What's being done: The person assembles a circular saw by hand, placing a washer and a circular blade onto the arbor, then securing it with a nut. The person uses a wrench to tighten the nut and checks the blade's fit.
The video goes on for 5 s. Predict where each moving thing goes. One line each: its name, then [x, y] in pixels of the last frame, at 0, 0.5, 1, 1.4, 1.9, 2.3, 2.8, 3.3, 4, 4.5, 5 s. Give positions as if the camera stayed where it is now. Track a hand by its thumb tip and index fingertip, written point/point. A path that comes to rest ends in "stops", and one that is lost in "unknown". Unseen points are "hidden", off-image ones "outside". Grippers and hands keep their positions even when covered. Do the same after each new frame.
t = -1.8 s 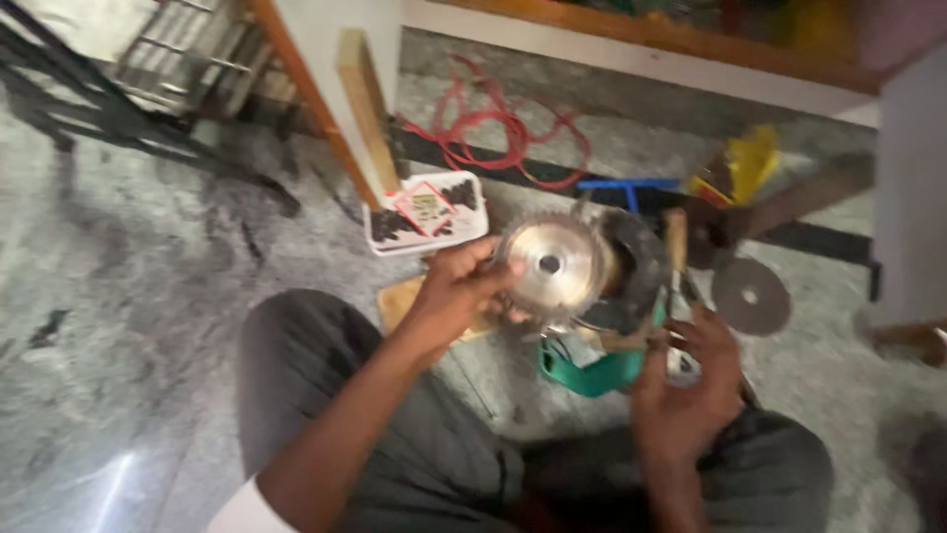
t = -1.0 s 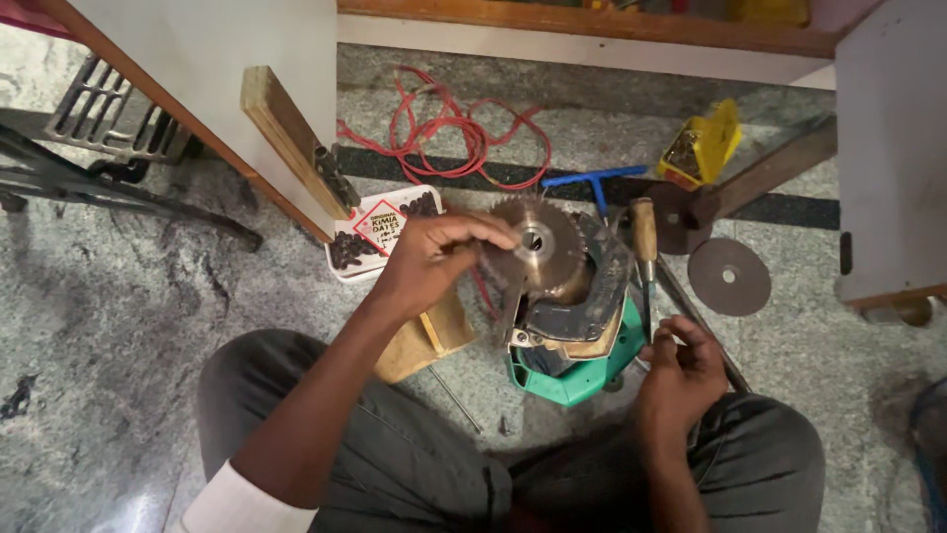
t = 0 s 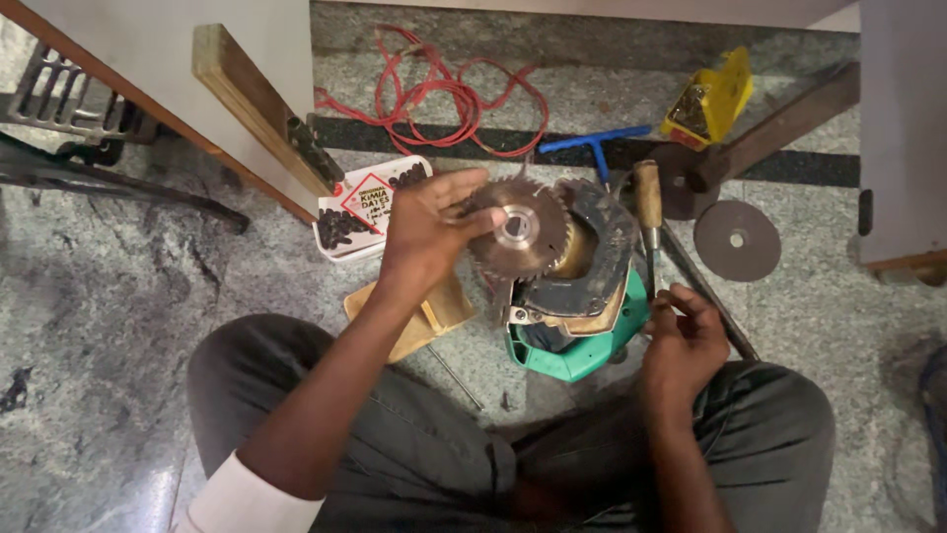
toothed circular saw blade: [516, 227] [517, 225] [534, 238] [411, 160] [432, 196] [444, 191] [443, 185] [463, 178] [516, 226] [541, 246] [538, 237]
dark inner flange washer: [550, 242] [550, 242] [550, 242] [550, 242] [550, 242] [541, 230] [535, 226] [535, 226] hidden hidden hidden
left hand: [501, 219]/[483, 175] [503, 216]/[489, 170] [523, 219]/[512, 172] [382, 156]/[392, 137] [411, 165]/[416, 161] [423, 157]/[428, 153] [406, 168]/[418, 156] [425, 166]/[436, 154] [492, 204]/[495, 199] [527, 226]/[511, 185] [527, 220]/[518, 192]
right hand: [661, 304]/[673, 290] [656, 304]/[665, 291] [653, 301]/[662, 292] [654, 300]/[662, 291] [660, 300]/[680, 285] [547, 253]/[563, 220] [589, 288]/[590, 263] [720, 338]/[714, 329] [664, 235]/[667, 207] [657, 240]/[659, 216] [653, 243]/[654, 220]

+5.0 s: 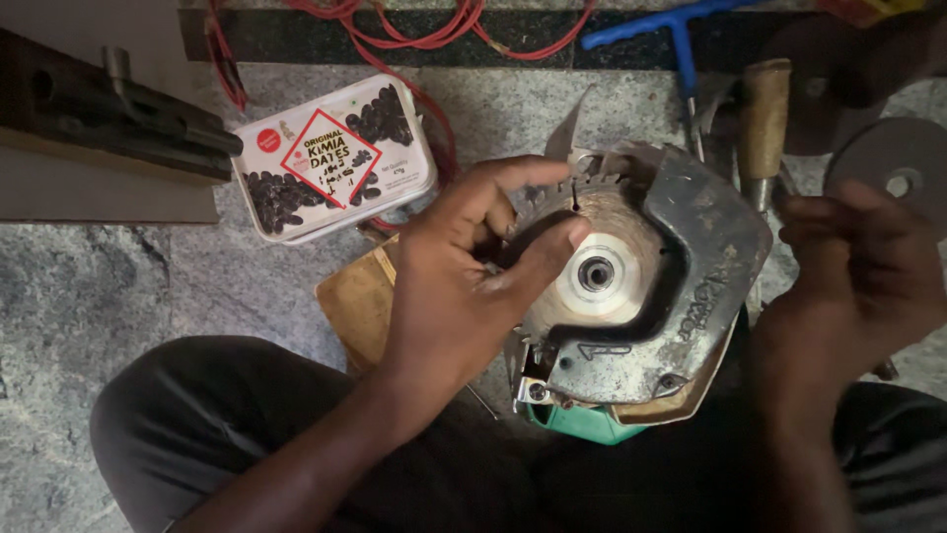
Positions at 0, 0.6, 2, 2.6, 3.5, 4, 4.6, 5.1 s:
toothed circular saw blade: [596, 272] [598, 276] [602, 280] [600, 279] [603, 277] [588, 267] [385, 144] [356, 133]
dark inner flange washer: [598, 282] [598, 282] [598, 282] [598, 282] [598, 282] [598, 282] [598, 282] [548, 307]
left hand: [577, 238]/[562, 177] [567, 256]/[529, 269] [567, 261]/[513, 287] [562, 258]/[511, 288] [567, 257]/[522, 284] [537, 235]/[525, 261] [287, 116]/[331, 165] [266, 92]/[307, 156]
right hand: [816, 240]/[832, 204] [825, 232]/[833, 199] [811, 239]/[832, 202] [811, 240]/[826, 212] [812, 239]/[829, 208] [825, 230]/[833, 204] [591, 334]/[625, 230] [528, 332]/[542, 248]

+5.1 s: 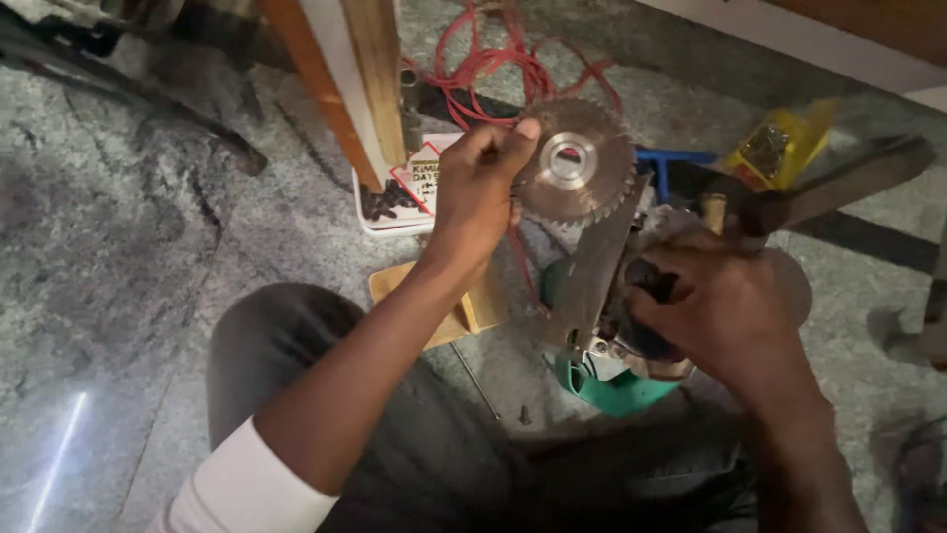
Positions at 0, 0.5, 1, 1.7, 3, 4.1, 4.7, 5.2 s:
toothed circular saw blade: [568, 160] [566, 164] [567, 159] [565, 162] [583, 158] [609, 237] [630, 266] [655, 277]
dark inner flange washer: [645, 281] [710, 301] [716, 339] [716, 306] [638, 287] hidden hidden hidden
left hand: [528, 125]/[519, 166] [530, 127]/[523, 164] [530, 126]/[520, 165] [527, 128]/[522, 161] [540, 145]/[546, 169] [605, 197]/[587, 196] [636, 244]/[631, 198] [643, 251]/[631, 218]
right hand: [631, 295]/[645, 248] [739, 312]/[712, 265] [729, 340]/[720, 301] [693, 326]/[721, 272] [635, 304]/[640, 260] [789, 382]/[787, 376] [782, 368]/[782, 359] [779, 366]/[782, 355]

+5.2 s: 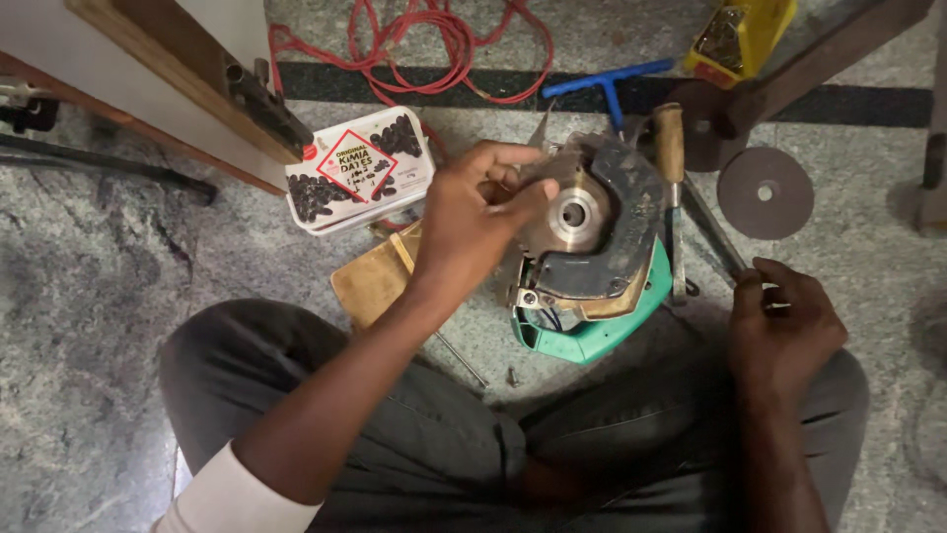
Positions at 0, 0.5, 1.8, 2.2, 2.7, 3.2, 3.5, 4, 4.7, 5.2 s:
toothed circular saw blade: [573, 215] [562, 218] [573, 222] [575, 222] [565, 218] [555, 212] [461, 114] [434, 100] [443, 106] [451, 111]
dark inner flange washer: hidden hidden hidden hidden hidden hidden [557, 218] [530, 214] [536, 210] [537, 209]
left hand: [551, 190]/[537, 159] [540, 194]/[529, 164] [551, 201]/[539, 171] [550, 199]/[542, 170] [538, 191]/[530, 166] [524, 183]/[521, 160] [402, 108]/[401, 87] [381, 101]/[391, 82] [392, 100]/[406, 94] [396, 103]/[408, 90]
right hand: [755, 281]/[758, 269] [756, 282]/[759, 270] [765, 283]/[762, 274] [763, 285]/[763, 274] [764, 284]/[764, 276] [756, 284]/[758, 275] [710, 277]/[718, 263] [504, 237]/[507, 198] [523, 239]/[519, 188] [544, 233]/[527, 185]

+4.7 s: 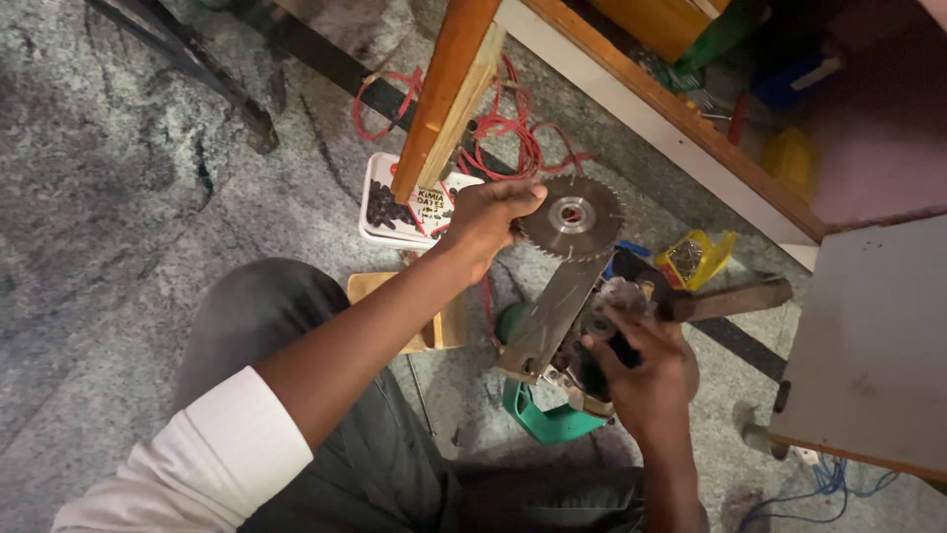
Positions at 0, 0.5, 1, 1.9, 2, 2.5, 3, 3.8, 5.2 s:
toothed circular saw blade: [571, 218] [575, 224] [575, 233] [573, 234] [575, 235] [582, 243] [592, 259] [580, 268] [614, 327]
left hand: [541, 192]/[544, 191] [546, 197]/[546, 189] [549, 208]/[551, 197] [549, 211]/[549, 199] [550, 211]/[551, 199] [557, 220]/[555, 204] [573, 230]/[573, 216] [568, 233]/[564, 226] [612, 297]/[613, 275]
right hand: [589, 343]/[610, 308] [606, 347]/[608, 307] [606, 346]/[608, 307] [590, 328]/[618, 335] [588, 328]/[616, 335] [597, 342]/[616, 316] [606, 338]/[631, 321] [575, 425]/[579, 417] [564, 412]/[569, 406]

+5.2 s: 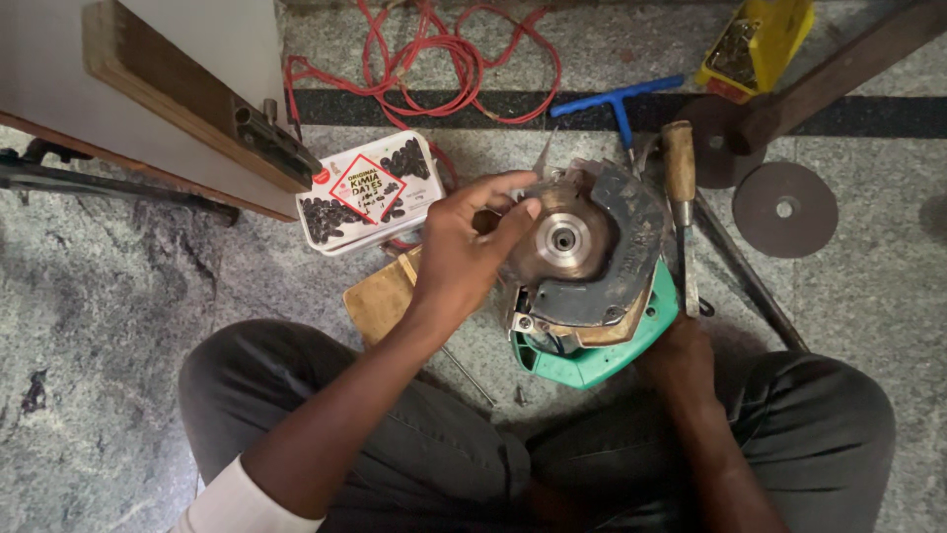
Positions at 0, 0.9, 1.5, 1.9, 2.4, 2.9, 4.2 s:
round metal outer flange washer: hidden [557, 245] [553, 252] [563, 237] [567, 228] [566, 246] [549, 239]
small dark arbor bolt: [518, 395] [518, 395] [518, 395] [518, 395] hidden hidden [550, 255]
left hand: [536, 208]/[533, 178] [529, 222]/[523, 193] [525, 219]/[521, 220] [530, 218]/[527, 221] [553, 235]/[521, 181] [553, 259]/[556, 219] [546, 264]/[559, 217]
right hand: [635, 328]/[640, 319] [587, 284]/[590, 220] [555, 273]/[537, 230] [708, 221]/[712, 210] [563, 380]/[567, 356] [521, 440]/[524, 441] [558, 247]/[549, 233]

